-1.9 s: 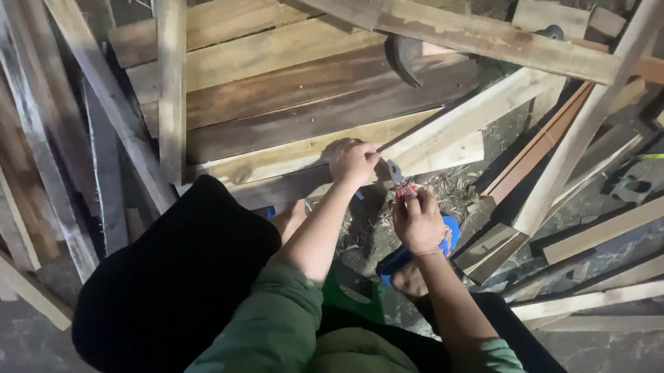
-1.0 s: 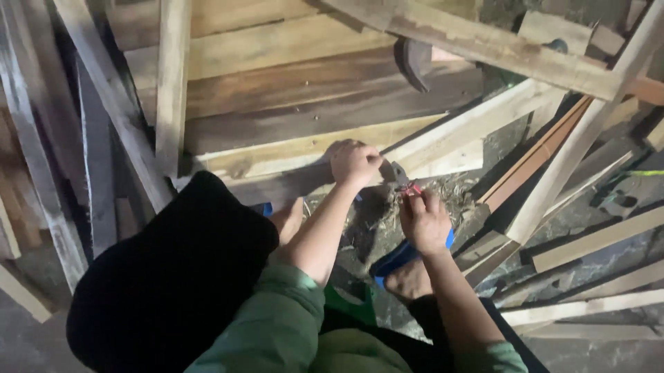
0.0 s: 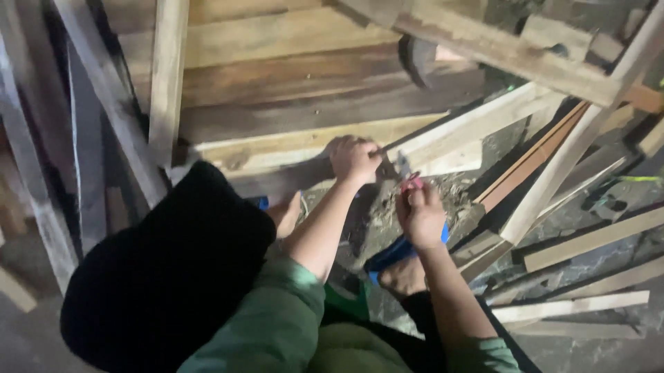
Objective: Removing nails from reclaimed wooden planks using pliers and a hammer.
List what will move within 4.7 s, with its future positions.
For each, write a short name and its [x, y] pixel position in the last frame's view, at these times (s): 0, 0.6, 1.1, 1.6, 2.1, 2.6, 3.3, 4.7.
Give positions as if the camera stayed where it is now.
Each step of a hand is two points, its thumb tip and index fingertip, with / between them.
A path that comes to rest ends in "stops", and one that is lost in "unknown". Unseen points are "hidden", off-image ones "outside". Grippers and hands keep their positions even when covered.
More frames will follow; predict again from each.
red-handled pliers: [410, 179] [440, 169] [459, 179] [453, 175] [444, 149] [427, 144] [416, 152] [417, 150]
wooden plank table with legs: [308, 87] [313, 76] [307, 53] [284, 41] stops
left hand: [380, 153]/[377, 153] [334, 153]/[338, 166] [332, 134]/[327, 131] [342, 154]/[340, 159] [356, 77]/[354, 84] [377, 122]/[371, 118] [390, 118]/[383, 113] [387, 119]/[379, 112]
right hand: [402, 196]/[411, 191] [423, 189]/[436, 188] [436, 199]/[453, 204] [432, 197]/[447, 195] [429, 172]/[442, 165] [414, 169]/[426, 160] [401, 169]/[418, 165] [408, 169]/[416, 162]

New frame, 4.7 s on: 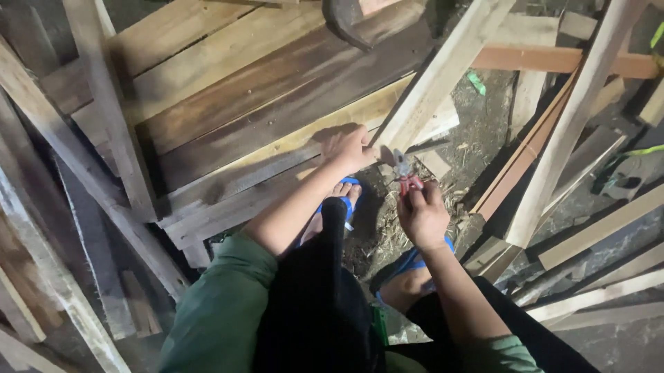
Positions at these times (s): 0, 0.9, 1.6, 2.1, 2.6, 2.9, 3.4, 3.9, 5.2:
red-handled pliers: [408, 177] [398, 186] [405, 179] [419, 194] [409, 183] [460, 190] [453, 194] [445, 183] [445, 183]
claw hammer: [371, 6] [371, 6] [371, 6] [371, 6] [371, 6] [371, 6] [371, 6] [366, 47] [430, 197]
left hand: [373, 153]/[365, 147] [370, 159]/[366, 153] [372, 154]/[365, 147] [373, 152]/[365, 148] [376, 156]/[368, 151] [359, 138]/[355, 137] [347, 67]/[345, 59] [343, 51]/[344, 48] [371, 141]/[365, 134]
right hand: [403, 197]/[409, 190] [396, 207]/[406, 199] [403, 201]/[411, 195] [404, 210]/[419, 203] [401, 208]/[416, 194] [441, 206]/[461, 198] [440, 208]/[454, 203] [453, 197]/[466, 186] [423, 207]/[434, 205]

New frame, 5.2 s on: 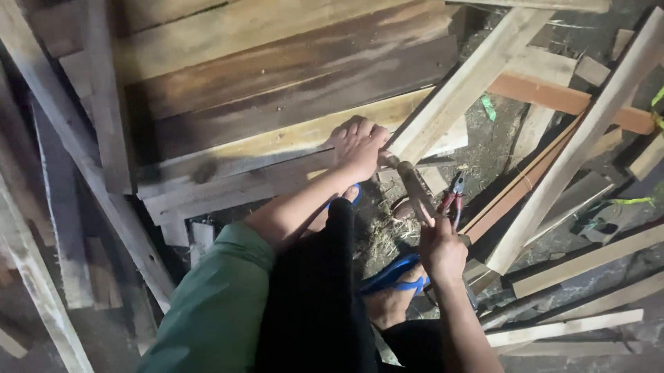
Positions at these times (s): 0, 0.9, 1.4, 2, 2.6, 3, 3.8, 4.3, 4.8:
claw hammer: [430, 216] [442, 203] [446, 204] [445, 204] [439, 208] [450, 210] [440, 208] [462, 208] [446, 214]
right hand: [424, 226]/[434, 225] [436, 214]/[449, 213] [438, 216]/[455, 218] [440, 217]/[456, 215] [434, 215]/[440, 210] [434, 220]/[454, 225] [429, 219]/[443, 207] [446, 218]/[457, 223] [436, 222]/[449, 229]

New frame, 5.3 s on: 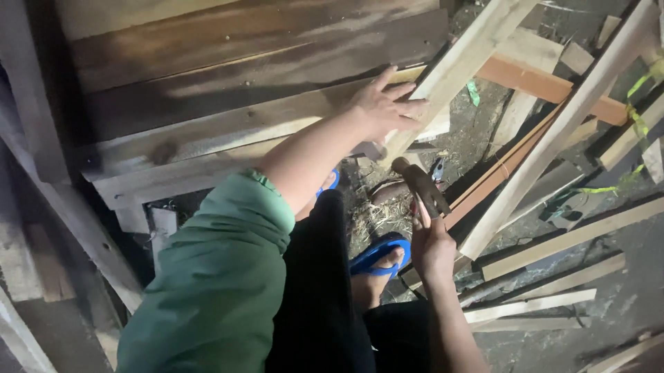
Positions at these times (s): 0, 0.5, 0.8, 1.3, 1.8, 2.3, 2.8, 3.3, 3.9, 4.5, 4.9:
claw hammer: [424, 211] [417, 202] [409, 205] [419, 201] [427, 214] [410, 211] [425, 212] [423, 212] [404, 201] [437, 209] [449, 212]
wooden plank table with legs: [237, 54] [237, 54] [237, 54] [237, 54] [237, 54] [237, 54] [237, 54] [237, 54] [237, 54] [237, 54] [250, 41]
left hand: [377, 149]/[420, 124] [380, 138]/[424, 125] [381, 139]/[422, 127] [383, 145]/[423, 129] [379, 137]/[420, 128] [379, 137]/[420, 131] [382, 139]/[426, 128] [379, 130]/[420, 124] [376, 134]/[418, 131] [375, 132]/[417, 133] [360, 171]/[403, 140]
right hand: [418, 224]/[431, 214] [412, 218]/[423, 207] [405, 219]/[418, 209] [415, 221]/[428, 193] [423, 226]/[433, 218] [416, 220]/[421, 219] [419, 215]/[423, 209] [418, 224]/[416, 207] [404, 215]/[412, 216] [430, 222]/[436, 213] [440, 226]/[451, 230]

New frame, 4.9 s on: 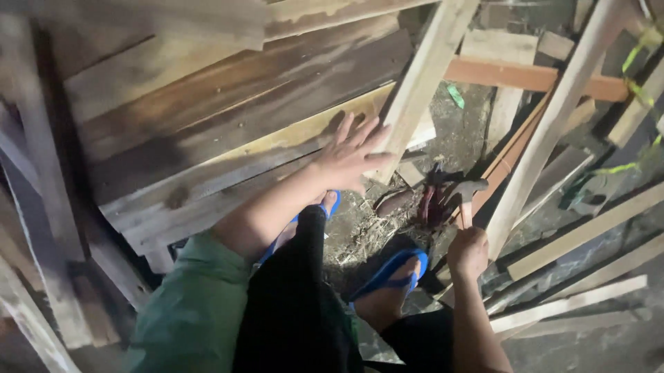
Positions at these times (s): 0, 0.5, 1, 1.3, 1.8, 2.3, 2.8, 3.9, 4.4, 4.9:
claw hammer: [466, 214] [470, 250] stops
wooden plank table with legs: [239, 104] [243, 99] [256, 93] [275, 89] [268, 79] [273, 64] [278, 58] [303, 57] [307, 60] [297, 61]
long pale wooden slat: [555, 119] [555, 119] [555, 119] [555, 119] [555, 119] [550, 151] [510, 130] [512, 150] stops
thin orange wooden strip: [508, 155] [508, 155] [508, 155] [508, 155] [508, 155] [508, 155] [547, 146] [607, 138] stops
left hand: [359, 192]/[391, 156] [396, 174]/[406, 169] [415, 173]/[427, 150] [408, 177]/[412, 152] [394, 161]/[405, 154] [375, 164]/[382, 147] [378, 158]/[387, 152] [396, 162]/[413, 155] [397, 163]/[419, 158] [412, 170]/[418, 164]
right hand: [460, 230]/[472, 233] [420, 209]/[422, 201] [407, 174]/[401, 161] [400, 176]/[394, 168] [395, 178]/[385, 172] [490, 222]/[514, 226] [444, 198]/[462, 198] [507, 178]/[498, 184] [524, 190]/[523, 203] [449, 159]/[449, 160]

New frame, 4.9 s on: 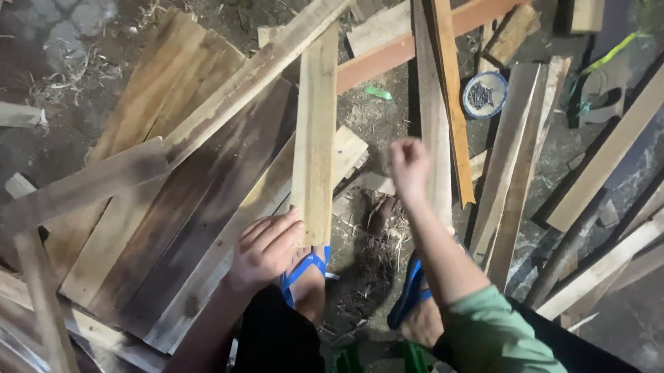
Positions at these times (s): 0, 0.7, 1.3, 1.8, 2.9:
wooden plank table with legs: [192, 186] [183, 184] [199, 184] [221, 175] [211, 192]
left hand: [301, 234]/[307, 222] [295, 233]/[305, 225] [303, 241]/[305, 228] [289, 219]/[299, 207] [321, 173]/[334, 200]
right hand: [395, 146]/[396, 146] [375, 129]/[377, 132] [461, 109]/[476, 102] [313, 227]/[311, 231] [331, 244]/[324, 243]

